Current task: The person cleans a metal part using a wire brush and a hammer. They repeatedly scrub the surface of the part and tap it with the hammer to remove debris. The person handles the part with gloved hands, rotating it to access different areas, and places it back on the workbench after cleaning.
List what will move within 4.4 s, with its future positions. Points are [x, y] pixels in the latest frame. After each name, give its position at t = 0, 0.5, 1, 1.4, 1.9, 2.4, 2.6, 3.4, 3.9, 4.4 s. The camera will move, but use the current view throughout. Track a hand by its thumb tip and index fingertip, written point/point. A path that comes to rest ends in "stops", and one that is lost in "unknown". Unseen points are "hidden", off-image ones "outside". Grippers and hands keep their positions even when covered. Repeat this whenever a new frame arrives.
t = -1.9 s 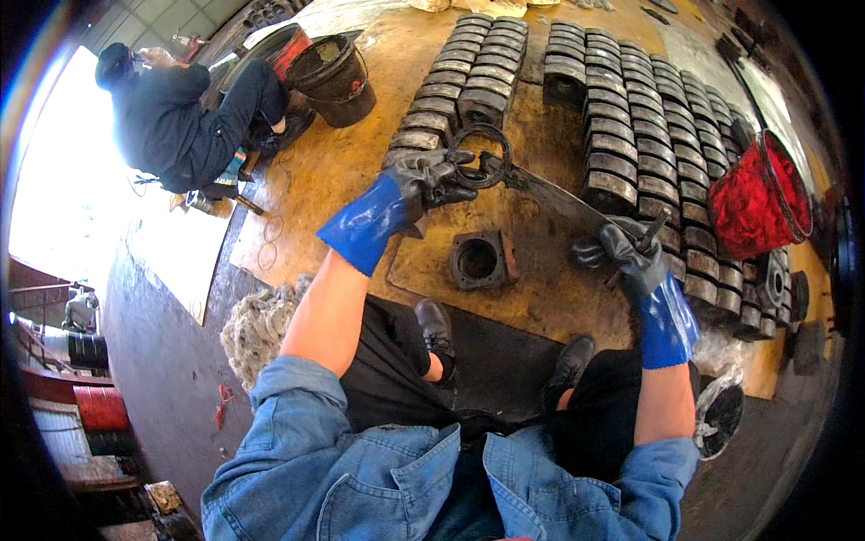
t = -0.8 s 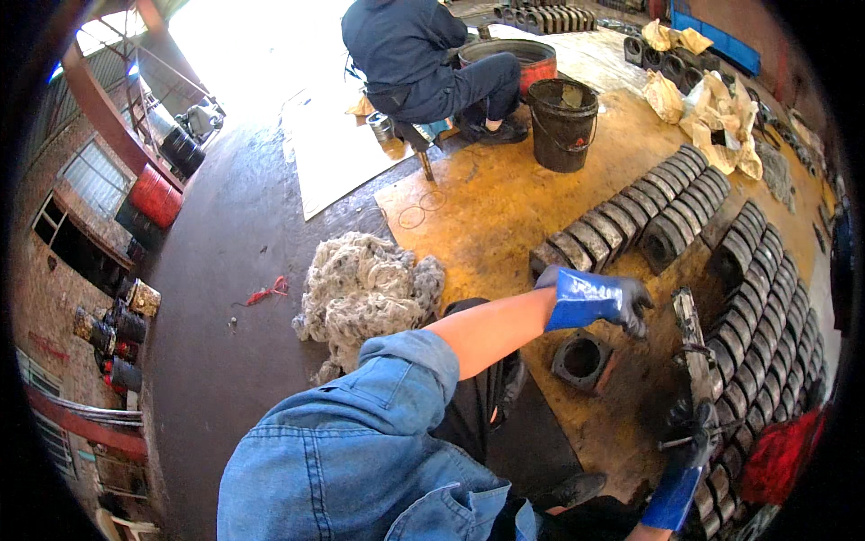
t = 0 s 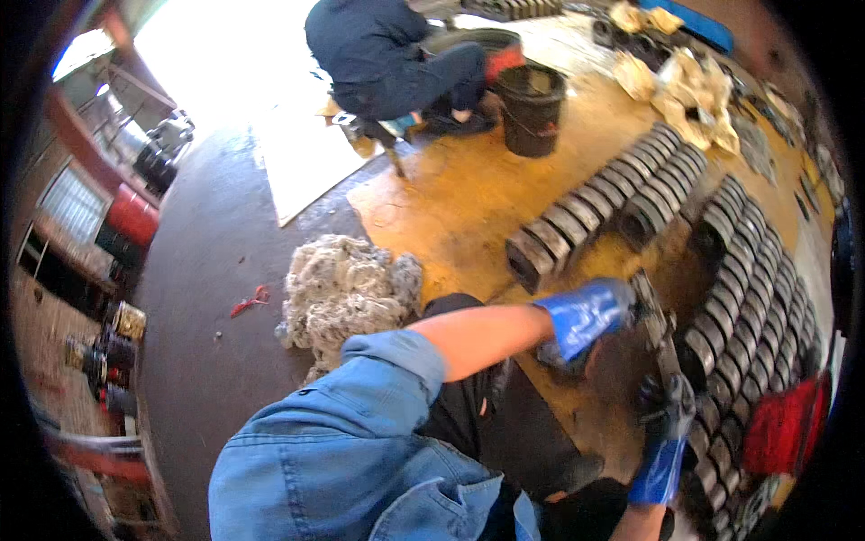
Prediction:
dark metal rings: [651, 319] [653, 321] [633, 310] [610, 287] [593, 298] [593, 301] [593, 300] [609, 273] [619, 256] [630, 244]
flat metal scraper with cross bolt: [661, 338] [654, 334] [642, 339] [646, 357] [636, 352] [636, 351] [638, 351] [654, 339] [649, 332] [652, 328]
left hand: [620, 314]/[625, 308] [596, 301]/[590, 297] [625, 342]/[613, 333] [601, 288]/[590, 292] [588, 294]/[575, 294] [585, 295]/[574, 297] [584, 294]/[574, 298] [597, 271]/[593, 268] [608, 261]/[607, 256] [617, 252]/[618, 245]
right hand: [674, 378]/[671, 369] [667, 366]/[657, 357] [642, 367]/[639, 357] [643, 388]/[660, 367] [649, 399]/[655, 379] [649, 399]/[656, 377] [653, 399]/[659, 373] [654, 381]/[662, 363] [636, 376]/[641, 361] [642, 364]/[639, 353]

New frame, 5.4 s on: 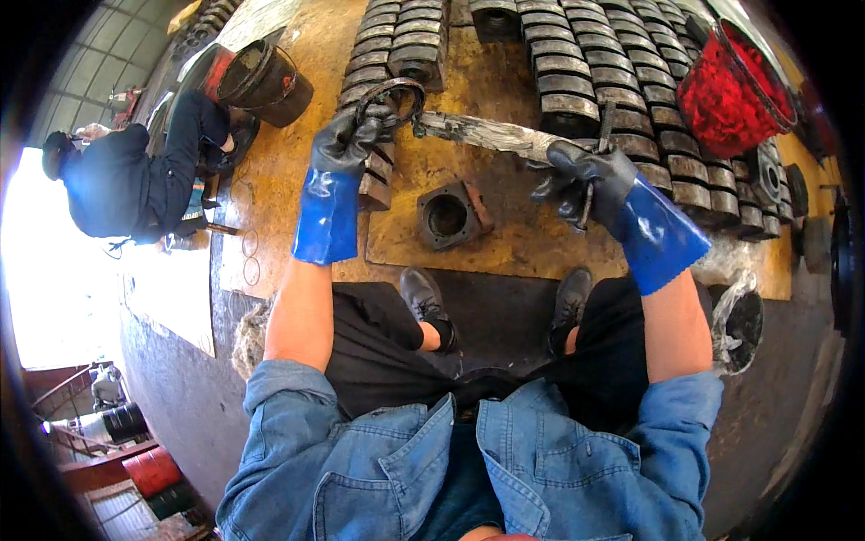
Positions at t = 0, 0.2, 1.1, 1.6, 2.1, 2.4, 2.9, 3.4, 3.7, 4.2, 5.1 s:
dark metal rings: [391, 107] [399, 113] [407, 111] [412, 126] [418, 137] [410, 132] [421, 155] [430, 191] [427, 190] [432, 144] [402, 143]
flat metal scraper with cross bolt: [507, 138] [508, 148] [490, 168] [517, 140] [512, 143] [518, 141] [512, 147] [509, 167] [528, 119] [747, 188] [704, 367]
left hand: [372, 124]/[373, 111] [375, 134]/[380, 118] [395, 133]/[410, 121] [381, 120]/[395, 125] [389, 133]/[402, 137] [392, 137]/[404, 141] [401, 151]/[410, 164] [406, 174]/[409, 195] [403, 180]/[412, 190] [392, 152]/[408, 147] [372, 146]/[381, 141]
right hand: [553, 146]/[536, 151] [562, 150]/[543, 162] [548, 160]/[533, 177] [576, 140]/[555, 154] [573, 146]/[555, 161] [578, 145]/[558, 158] [575, 148]/[559, 162] [569, 161]/[556, 176] [606, 134]/[585, 144] [773, 236]/[755, 233] [686, 393]/[693, 382]

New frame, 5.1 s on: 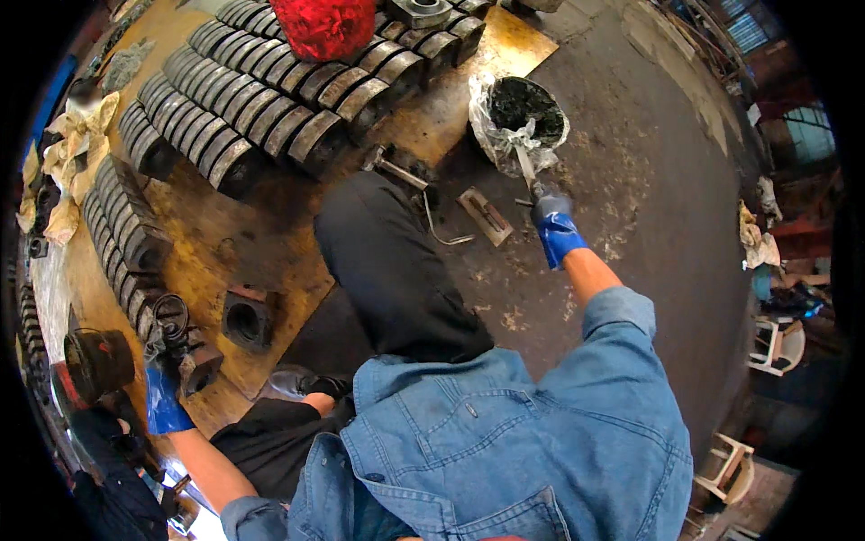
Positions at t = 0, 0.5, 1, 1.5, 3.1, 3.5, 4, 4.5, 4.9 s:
dark metal rings: [169, 318] [158, 330] [119, 315] [105, 354] [128, 346] [152, 342] [176, 330] [145, 337] [150, 334]
flat metal scraper with cross bolt: [528, 170] [548, 170] [531, 80] [115, 280] [165, 313] [182, 309] [201, 295] [183, 279] [181, 298]
left hand: [157, 341]/[161, 330] [149, 333]/[157, 318] [126, 318]/[127, 306] [105, 338]/[107, 321] [113, 357]/[116, 339] [138, 347]/[132, 330] [168, 344]/[157, 320] [137, 348]/[122, 332] [144, 341]/[132, 328]
right hand: [539, 202]/[536, 189] [564, 185]/[552, 182] [545, 121]/[528, 109] [161, 262]/[159, 263] [196, 294]/[199, 317] [207, 281]/[214, 308] [221, 268]/[229, 295] [213, 244]/[219, 275] [210, 265]/[221, 298]

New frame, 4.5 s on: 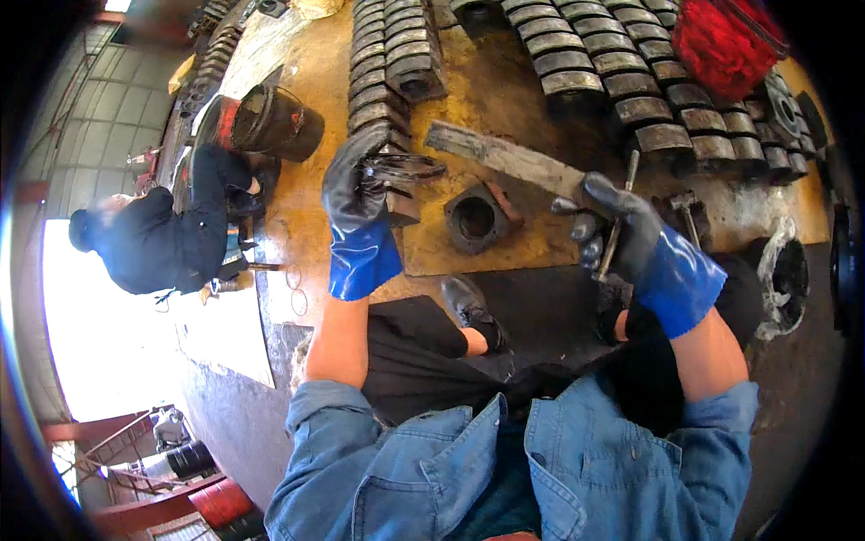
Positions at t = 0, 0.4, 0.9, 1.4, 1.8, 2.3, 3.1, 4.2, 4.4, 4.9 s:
dark metal rings: [408, 166] [406, 165] [440, 159] [445, 176] [445, 184] [445, 176] [419, 144] [430, 146] [431, 142] [437, 150]
flat metal scraper with cross bolt: [520, 164] [502, 178] [544, 164] [522, 175] [506, 189] [522, 187] [515, 175] [502, 193] [500, 194] [519, 177]
left hand: [388, 168]/[381, 138] [391, 165]/[389, 141] [418, 170]/[418, 160] [429, 176]/[427, 187] [429, 180]/[425, 190] [429, 177]/[427, 184] [403, 159]/[399, 151] [413, 158]/[426, 148] [408, 153]/[429, 148] [424, 160]/[429, 158]
right hand: [592, 173]/[563, 199] [575, 188]/[545, 220] [589, 174]/[561, 196] [568, 217]/[554, 195] [576, 233]/[551, 197] [566, 218]/[552, 193] [549, 191]/[536, 197] [564, 186]/[548, 203] [566, 187]/[548, 203] [576, 175]/[555, 188]

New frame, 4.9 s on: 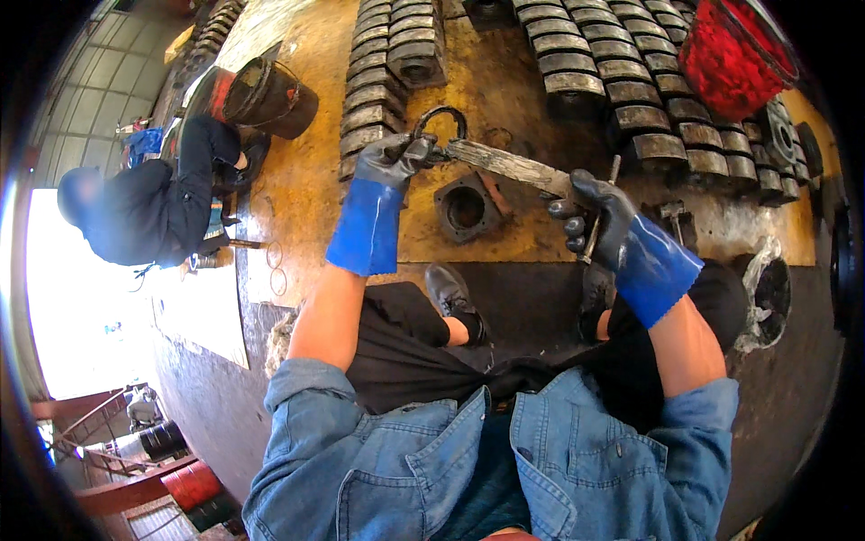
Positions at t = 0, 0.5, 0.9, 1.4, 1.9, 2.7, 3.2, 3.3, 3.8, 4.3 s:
dark metal rings: [439, 134] [458, 156] [462, 165] [445, 164] [412, 126] [450, 142] [460, 167] [461, 162] [448, 135] [468, 136]
flat metal scraper with cross bolt: [520, 169] [530, 174] [528, 174] [506, 178] [520, 164] [510, 185] [510, 159] [518, 149] [518, 165] [516, 149]
left hand: [426, 142]/[430, 142] [447, 160]/[444, 168] [448, 162]/[448, 165] [426, 166]/[428, 170] [405, 141]/[407, 140] [439, 152]/[438, 152] [446, 171]/[445, 168] [447, 168]/[446, 166] [435, 150]/[437, 149] [451, 166]/[452, 154]
right hand: [577, 172]/[554, 183] [575, 175]/[557, 182] [560, 197]/[551, 181] [561, 220]/[537, 188] [562, 198]/[553, 185] [547, 227]/[536, 195] [553, 201]/[549, 178] [557, 201]/[554, 173] [560, 186]/[550, 182] [551, 187]/[544, 170]

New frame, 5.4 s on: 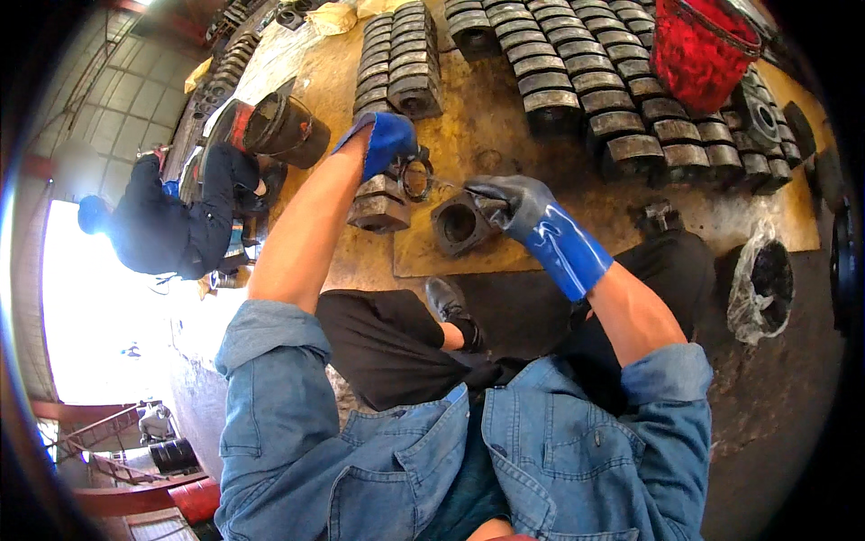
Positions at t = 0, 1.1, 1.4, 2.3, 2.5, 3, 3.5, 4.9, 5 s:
dark metal rings: [416, 179] [401, 161] [409, 166] [408, 154] [410, 151] [404, 145] [410, 148] [382, 130] [385, 129]
flat metal scraper with cross bolt: [457, 187] [458, 160] [457, 161] [471, 173] [470, 175] [467, 168] [476, 163] [461, 164] [465, 160]
left hand: [416, 146]/[400, 143] [386, 152]/[387, 144] [389, 154]/[389, 147] [394, 156]/[394, 151] [395, 160]/[396, 159] [396, 153]/[395, 151] [390, 163]/[394, 155] [380, 156]/[379, 136] [384, 154]/[382, 136]
right hand: [485, 209]/[472, 187] [504, 191]/[488, 167] [510, 191]/[489, 167] [491, 187]/[492, 203] [486, 187]/[485, 202] [495, 177]/[487, 184] [516, 163]/[507, 172] stops

